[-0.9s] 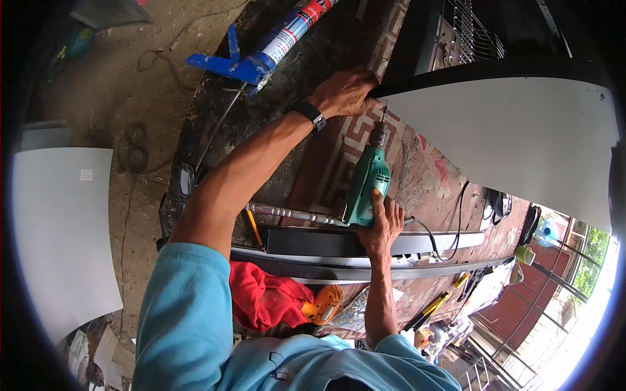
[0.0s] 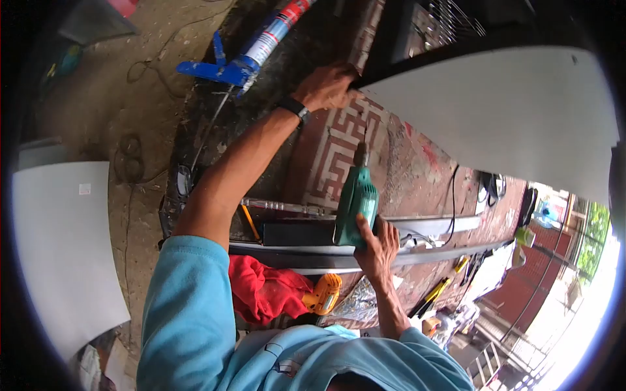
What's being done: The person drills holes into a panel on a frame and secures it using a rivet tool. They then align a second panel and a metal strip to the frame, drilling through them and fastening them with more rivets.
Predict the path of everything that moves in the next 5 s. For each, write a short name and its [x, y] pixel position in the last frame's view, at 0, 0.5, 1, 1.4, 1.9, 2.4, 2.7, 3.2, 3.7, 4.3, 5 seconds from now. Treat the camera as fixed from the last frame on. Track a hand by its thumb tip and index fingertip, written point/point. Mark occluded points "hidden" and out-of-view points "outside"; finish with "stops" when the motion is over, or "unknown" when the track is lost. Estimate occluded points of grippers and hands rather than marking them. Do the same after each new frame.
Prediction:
green electric drill: [357, 202] [425, 292] [420, 295] stops
yellow hand rivet tool: [435, 293] [435, 293] [435, 293] [441, 287] [475, 351] outside outside outside [113, 373] [73, 327] [332, 154]
small metal rivet: hidden hidden hidden hidden hidden hidden hidden outside [84, 358] hidden [370, 131]
left hand: [360, 93]/[355, 74] [352, 91]/[342, 74] [406, 246]/[404, 240] [374, 308]/[378, 303] [370, 303]/[371, 298] [379, 333]/[377, 327] [359, 356]/[360, 354] outside [76, 355]/[75, 349] unknown
right hand: [364, 243]/[359, 215] [406, 303]/[426, 295] [425, 306]/[435, 303] [432, 292]/[432, 292] [473, 350]/[469, 347] outside outside/[325, 390] outside [121, 381]/[119, 374] [84, 346]/[74, 324] [328, 159]/[322, 137]

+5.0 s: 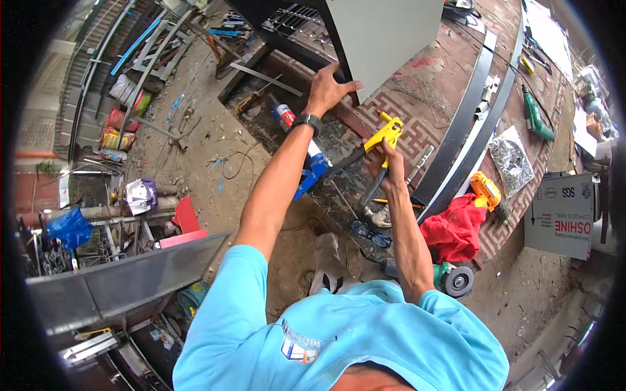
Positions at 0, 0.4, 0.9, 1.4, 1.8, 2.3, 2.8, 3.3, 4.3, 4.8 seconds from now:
yellow hand rivet tool: [383, 137] [370, 116] [370, 116] [369, 111] [368, 113] [368, 116] [369, 118] [369, 115] hidden hidden
small metal rivet: [378, 111] [363, 96] [362, 96] hidden hidden hidden hidden hidden hidden hidden
left hand: [362, 89]/[343, 64] [357, 85]/[343, 70] [357, 85]/[344, 72] [356, 87]/[342, 72] [356, 87]/[344, 73] [357, 85]/[343, 73] [360, 90]/[341, 72] [356, 168]/[337, 138] [359, 72]/[350, 54] [356, 71]/[355, 45]
right hand: [384, 140]/[372, 138] [376, 119]/[362, 118] [366, 120]/[355, 121] [373, 113]/[361, 115] [362, 116]/[360, 116] [361, 124]/[360, 125] [366, 125]/[358, 128] [362, 118]/[358, 121] [326, 315]/[337, 315] [313, 303]/[316, 304]

